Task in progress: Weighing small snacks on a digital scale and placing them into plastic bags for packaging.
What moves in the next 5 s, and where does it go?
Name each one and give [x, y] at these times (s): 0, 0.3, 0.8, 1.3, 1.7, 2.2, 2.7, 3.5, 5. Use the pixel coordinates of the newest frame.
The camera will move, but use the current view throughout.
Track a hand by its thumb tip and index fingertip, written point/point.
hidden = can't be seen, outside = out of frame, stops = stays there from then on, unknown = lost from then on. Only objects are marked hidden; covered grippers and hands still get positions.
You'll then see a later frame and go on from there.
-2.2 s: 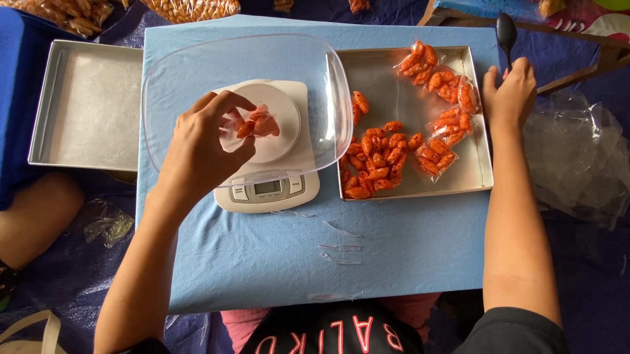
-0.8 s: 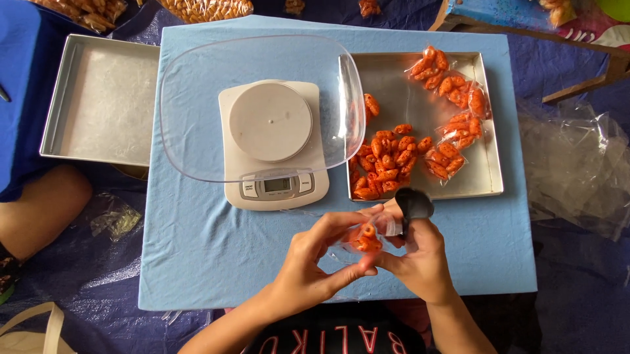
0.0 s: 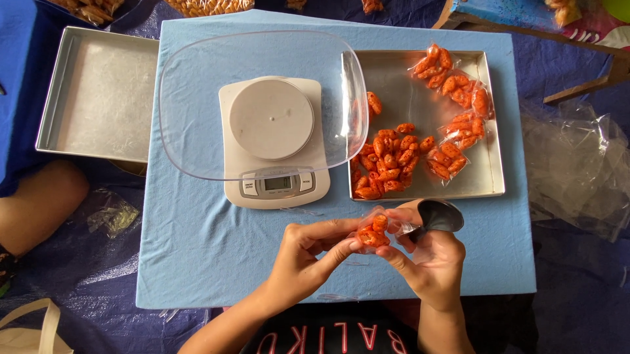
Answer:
small clear bag of orange snacks: [373, 233] [372, 232] [364, 234] [360, 230] [356, 231] [357, 245] [372, 232] [351, 248] [365, 237]
black plastic spoon: [433, 219] [437, 218] [440, 207] [415, 225] [421, 215] [389, 234] [376, 244] [387, 235] [413, 239]
left hand: [361, 245]/[373, 220] [357, 238]/[363, 225] [369, 251]/[368, 218] [368, 249]/[372, 214] [363, 243]/[363, 226] [371, 250]/[373, 235] [364, 256]/[378, 229] [370, 255]/[376, 239] [374, 248]/[382, 218]
right hand: [379, 249]/[391, 217] [378, 251]/[393, 216] [400, 242]/[404, 220] [374, 243]/[383, 232] [381, 248]/[391, 229] [386, 232]/[384, 218] [400, 240]/[394, 233] [389, 240]/[383, 219] [393, 237]/[408, 238]

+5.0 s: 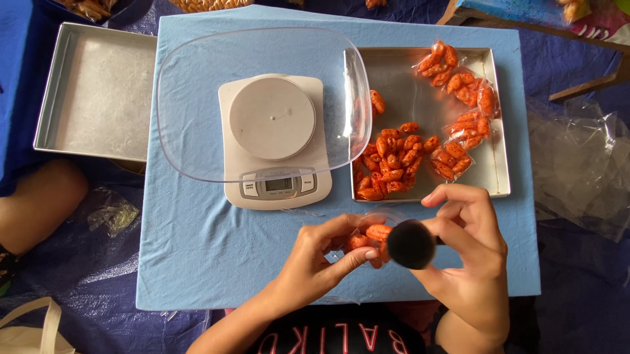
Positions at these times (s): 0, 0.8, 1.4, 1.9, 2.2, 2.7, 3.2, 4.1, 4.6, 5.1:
small clear bag of orange snacks: [368, 241] [359, 239] [356, 244] [367, 250] [363, 250] [366, 248] [365, 250] [343, 228] [350, 238] [365, 251]
black plastic spoon: [417, 243] [389, 250] [439, 222] [453, 221] [447, 246] [458, 240] [396, 279] [423, 251] [446, 239] [466, 224]
left hand: [377, 252]/[385, 221] [373, 247]/[383, 225] [365, 242]/[368, 237] [365, 243]/[369, 240] [368, 244]/[364, 237] [368, 244]/[373, 227] [371, 249]/[375, 232] [341, 226]/[342, 204] [355, 241]/[346, 238] [355, 248]/[362, 224]
right hand: [397, 240]/[412, 242] [407, 240]/[388, 235] [370, 260]/[387, 213] [379, 237]/[386, 244] [373, 236]/[390, 216] [410, 217]/[410, 217] [374, 233]/[372, 222] [375, 247]/[373, 242] [390, 243]/[387, 234] [387, 232]/[393, 231]

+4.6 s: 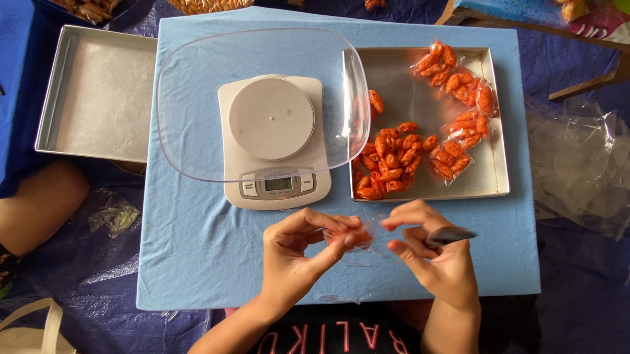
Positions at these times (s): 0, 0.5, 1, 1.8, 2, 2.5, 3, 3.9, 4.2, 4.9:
small clear bag of orange snacks: [349, 237] [365, 251] [367, 246] [373, 254] [371, 255] [381, 291] [386, 299] [377, 279] [378, 289] [369, 275]
black plastic spoon: [445, 237] [465, 223] [475, 230] [483, 243] [486, 244] [496, 253] [507, 299] [441, 244] [454, 225] [430, 254]
left hand: [354, 240]/[345, 236] [355, 247]/[361, 223] [350, 249]/[339, 244] [355, 245]/[343, 235] [350, 244]/[346, 246] [359, 267]/[347, 276] [357, 279]/[346, 283] [364, 295]/[345, 254] [358, 289]/[341, 254] [355, 277]/[346, 256]
right hand: [390, 241]/[386, 233] [386, 231]/[392, 230] [389, 236]/[397, 234] [394, 237]/[395, 232] [395, 238]/[399, 239] [404, 264]/[403, 264] [421, 274]/[405, 285] [387, 284]/[381, 268] [397, 284]/[397, 272] [378, 297]/[374, 262]

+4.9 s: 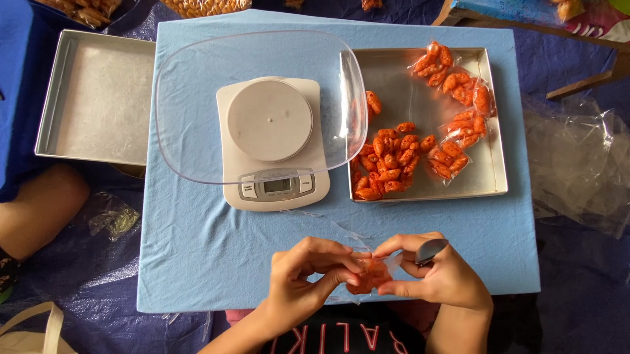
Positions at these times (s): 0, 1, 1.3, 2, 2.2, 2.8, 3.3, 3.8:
small clear bag of orange snacks: [369, 274] [466, 130] stops
black plastic spoon: [429, 253] [504, 124] [553, 79] [519, 67] stops
left hand: [355, 276]/[346, 255] [313, 244]/[318, 236] [313, 245]/[319, 236] [167, 131]/[159, 102] [197, 80]/[168, 67] [195, 65]/[170, 49] [205, 122]/[218, 87] [230, 202]/[216, 139]
right hand: [378, 296]/[374, 261] [498, 127]/[508, 137] [536, 88]/[540, 82] [493, 85]/[504, 95] [494, 87]/[507, 96] [496, 80]/[511, 99] stops

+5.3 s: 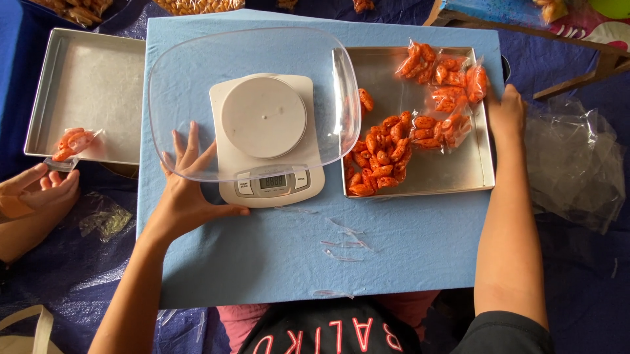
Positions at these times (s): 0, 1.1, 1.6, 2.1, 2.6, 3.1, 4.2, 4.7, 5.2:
black plastic spoon: [505, 72] [506, 72] [506, 72] [506, 72] [506, 73] [506, 72] [506, 72] [521, 75] [491, 74]
small clear bag of orange snacks: [75, 145] [83, 138] [82, 145] [117, 105] [264, 113] [266, 111] [267, 111] [258, 124] [331, 249]
left hand: [245, 214]/[221, 134] [93, 170]/[77, 158] [63, 154]/[65, 151] [95, 103]/[87, 96] [247, 132]/[249, 136] [250, 144]/[253, 139] [247, 137]/[247, 140] [211, 130]/[232, 131] [301, 220]/[303, 236]
right hand: [483, 77]/[497, 99] [484, 77]/[498, 100] [484, 78]/[498, 100] [484, 78]/[499, 99] [484, 77]/[498, 100] [484, 77]/[497, 100] [484, 78]/[499, 100] [507, 75]/[515, 91] [480, 119]/[467, 110]

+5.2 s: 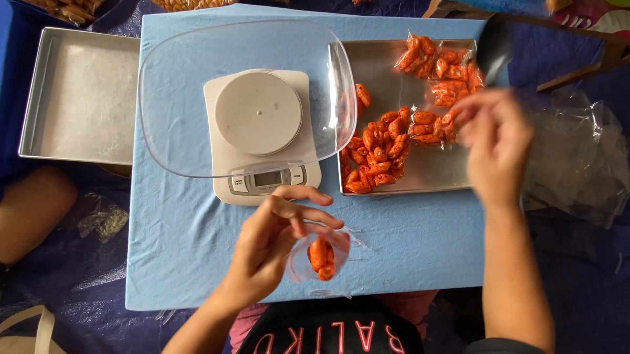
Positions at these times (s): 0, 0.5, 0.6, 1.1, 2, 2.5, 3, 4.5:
black plastic spoon: [491, 67] [374, 199] [393, 193] [413, 192] [450, 252] [416, 224] [433, 175] [409, 236]
small clear bag of orange snacks: [321, 255] [341, 245] [350, 238] [342, 225] [351, 245] [349, 251] [350, 241] [352, 249]
single orange snack piece: hidden hidden hidden hidden [361, 233] [370, 230] [380, 154] hidden
left hand: [294, 222]/[296, 238] [326, 223]/[329, 219] [313, 225]/[331, 205] [354, 255]/[345, 195] [355, 266]/[372, 231] [353, 259]/[370, 237] [352, 268]/[362, 218] [362, 269]/[368, 242]
right hand: [479, 114]/[466, 105] [337, 268]/[351, 227] [343, 256]/[366, 226] [394, 233]/[377, 213] [559, 289]/[535, 277] [491, 210]/[468, 208] [497, 215]/[477, 203] [502, 248]/[469, 245]

